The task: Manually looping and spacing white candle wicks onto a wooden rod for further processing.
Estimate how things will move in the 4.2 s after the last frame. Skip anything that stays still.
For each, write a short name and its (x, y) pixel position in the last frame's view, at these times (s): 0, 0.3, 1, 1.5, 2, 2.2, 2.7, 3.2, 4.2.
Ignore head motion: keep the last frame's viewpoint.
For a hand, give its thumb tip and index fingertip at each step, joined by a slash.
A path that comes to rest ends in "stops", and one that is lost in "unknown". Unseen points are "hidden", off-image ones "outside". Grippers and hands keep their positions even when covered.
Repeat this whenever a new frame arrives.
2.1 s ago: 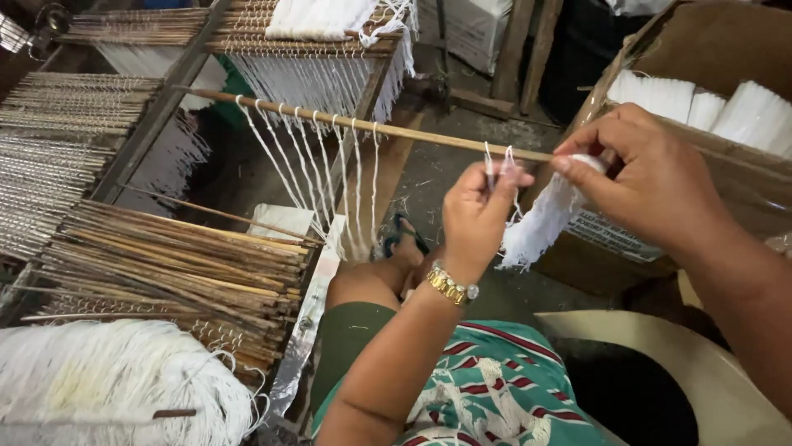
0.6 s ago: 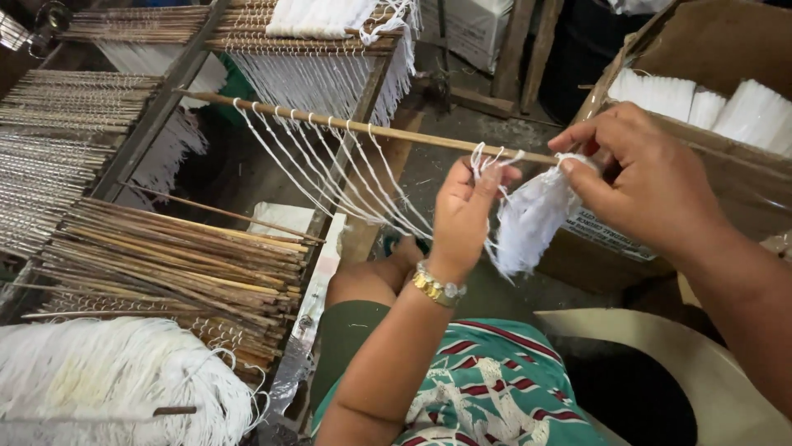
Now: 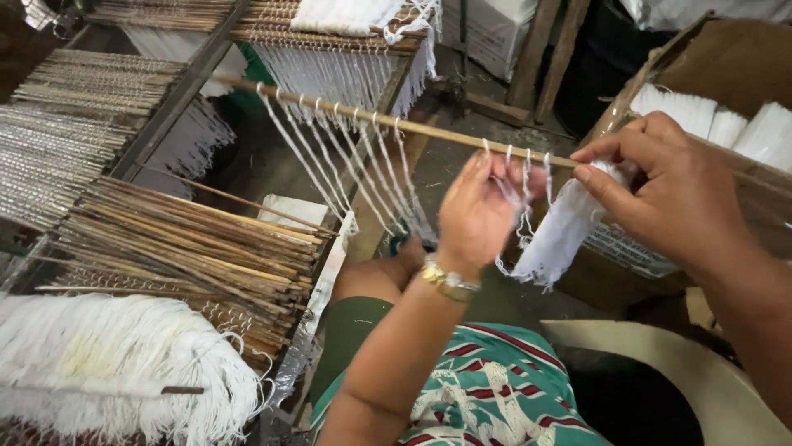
wooden rod strung with wicks: (415, 126) (407, 116) (423, 126) (433, 132) (412, 104) (405, 112) (405, 115) (383, 96) (384, 94)
bundle of white wicks: (563, 225) (553, 215) (562, 219) (568, 221) (577, 214) (574, 206) (575, 222) (557, 227) (565, 224)
left hand: (484, 162)/(496, 176) (448, 144)/(457, 156) (427, 241)/(441, 249) (549, 166)/(566, 172) (570, 178)/(575, 172) (561, 173)/(571, 170) (544, 164)/(558, 167) (540, 166)/(534, 157) (565, 185)/(567, 177)

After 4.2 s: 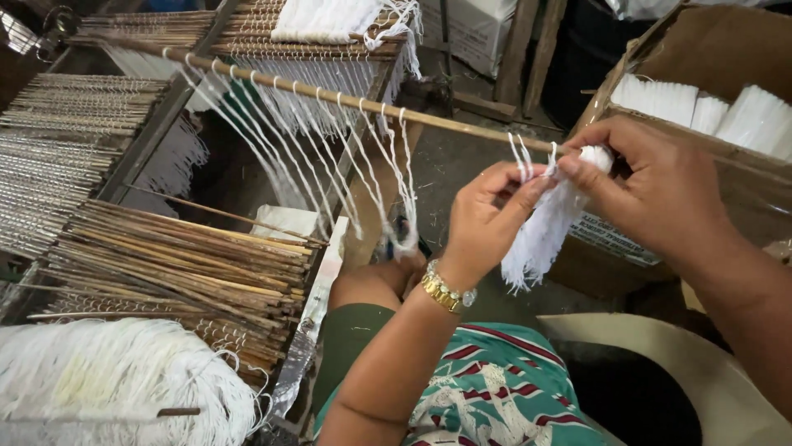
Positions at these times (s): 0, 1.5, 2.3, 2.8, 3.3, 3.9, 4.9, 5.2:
wooden rod strung with wicks: (359, 103) (356, 119) (373, 115) (450, 67) (395, 112) (371, 115) (279, 123) (174, 109)
bundle of white wicks: (547, 223) (548, 220) (544, 212) (590, 189) (567, 208) (561, 213) (547, 214) (578, 208)
left hand: (543, 184)/(546, 176) (466, 156)/(470, 155) (429, 140)/(433, 150) (439, 248)/(451, 256) (565, 176)/(565, 165) (554, 190)/(559, 177) (453, 143)/(476, 137) (322, 120)/(353, 113)
right hand: (565, 162)/(572, 155) (587, 153)/(571, 144) (580, 147)/(584, 141) (632, 106)/(637, 100) (607, 148)/(595, 141) (599, 150)/(589, 149) (603, 165)/(584, 156) (635, 159)/(629, 162)

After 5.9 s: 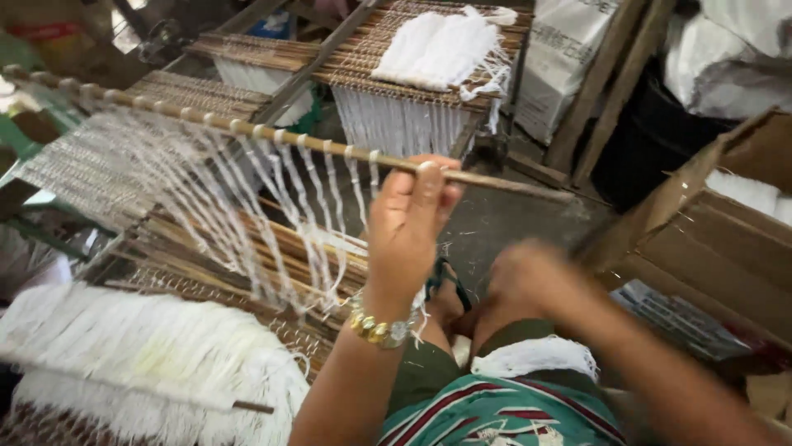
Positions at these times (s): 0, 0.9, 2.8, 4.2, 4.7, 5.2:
wooden rod strung with wicks: (291, 138) (317, 114) hidden hidden hidden hidden
thin orange-brown wooden rod: (310, 226) (310, 226) (310, 226) hidden (299, 206) (381, 257)
left hand: (436, 175)/(459, 168) (511, 179)/(520, 174) (481, 340)/(489, 347) (490, 340)/(494, 345) (483, 334)/(486, 339) (467, 383)/(476, 351)
right hand: (494, 308)/(498, 294) (562, 171)/(572, 167) unknown

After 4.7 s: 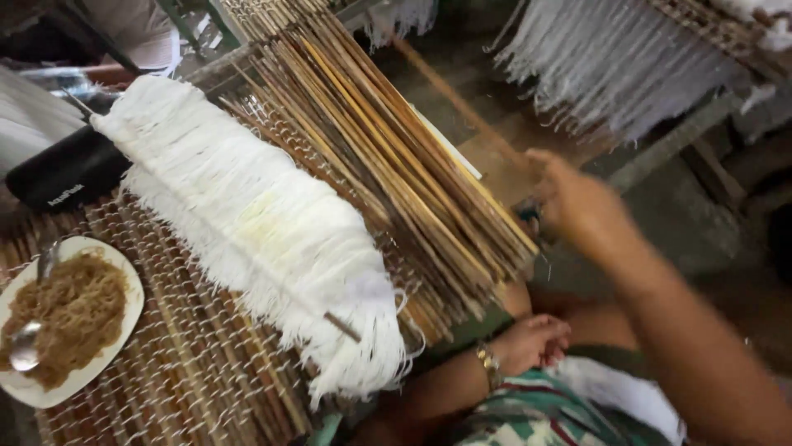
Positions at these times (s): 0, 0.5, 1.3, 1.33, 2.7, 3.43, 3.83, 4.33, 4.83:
bundle of white wicks: (613, 390) (613, 390) (615, 381) (615, 382) (745, 366) (694, 290) outside outside outside
thin orange-brown wooden rod: (464, 105) (531, 222) outside outside outside (739, 186) (611, 193) (722, 309) (677, 244)
left hand: (566, 327)/(563, 332) (521, 359)/(546, 337) (555, 362)/(562, 353) (558, 361)/(562, 354) (731, 356)/(728, 332) outside (704, 229)/(729, 244) outside outside

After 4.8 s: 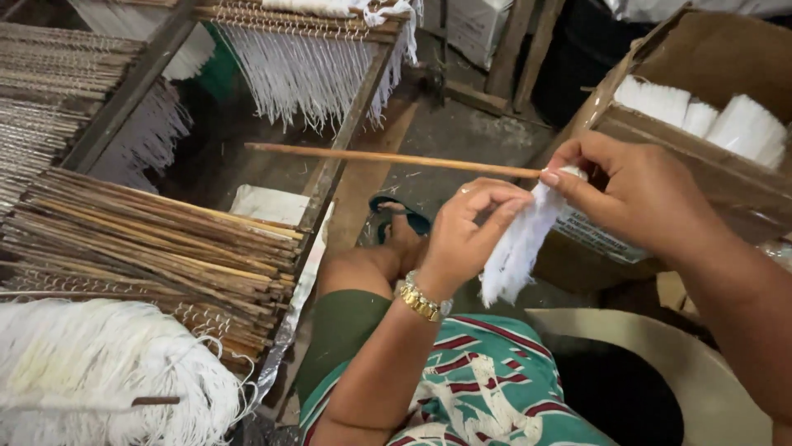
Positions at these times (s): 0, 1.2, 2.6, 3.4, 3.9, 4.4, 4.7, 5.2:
bundle of white wicks: (522, 238) (519, 228) (530, 227) (538, 183) (559, 185) (583, 187) (539, 211) (560, 212)
thin orange-brown wooden rod: (427, 162) (415, 161) (420, 169) (454, 126) (476, 120) (501, 114) (463, 142) (457, 130)
left hand: (519, 204)/(526, 200) (492, 195)/(504, 200) (459, 189)/(455, 187) (341, 147)/(342, 157) (368, 197)/(390, 227) (505, 196)/(519, 201) (485, 159)/(510, 162) (450, 265)/(455, 264)
right hand: (550, 179)/(553, 183) (552, 179)/(539, 178) (551, 180)/(559, 179) (586, 137)/(594, 135) unknown

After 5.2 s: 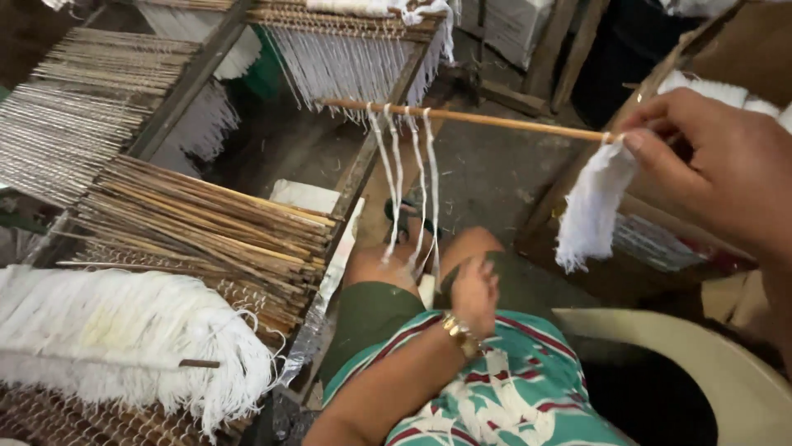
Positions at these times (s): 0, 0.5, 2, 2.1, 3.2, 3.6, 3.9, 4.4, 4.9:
bundle of white wicks: (594, 204) (551, 215) (558, 215) (557, 214) (562, 198) (616, 180) (622, 183) (596, 191) (562, 206)
thin orange-brown wooden rod: (489, 120) (476, 139) (470, 149) (469, 144) (474, 119) (541, 68) (538, 83) (522, 99) (460, 121)
left hand: (478, 261)/(483, 260) (500, 164)/(516, 160) (492, 171)/(504, 164) (477, 163)/(492, 158) (438, 133)/(445, 146) (433, 231)/(446, 246) (445, 196)/(452, 213) (421, 118)/(409, 81) (518, 132)/(537, 133)
right hand: (635, 136)/(625, 132) (600, 162)/(601, 151) (598, 164)/(593, 163) (601, 162)/(597, 159) (605, 144)/(610, 139) (675, 90)/(688, 97) (672, 99)/(685, 100) (644, 118)/(657, 116) (630, 151)/(619, 150)

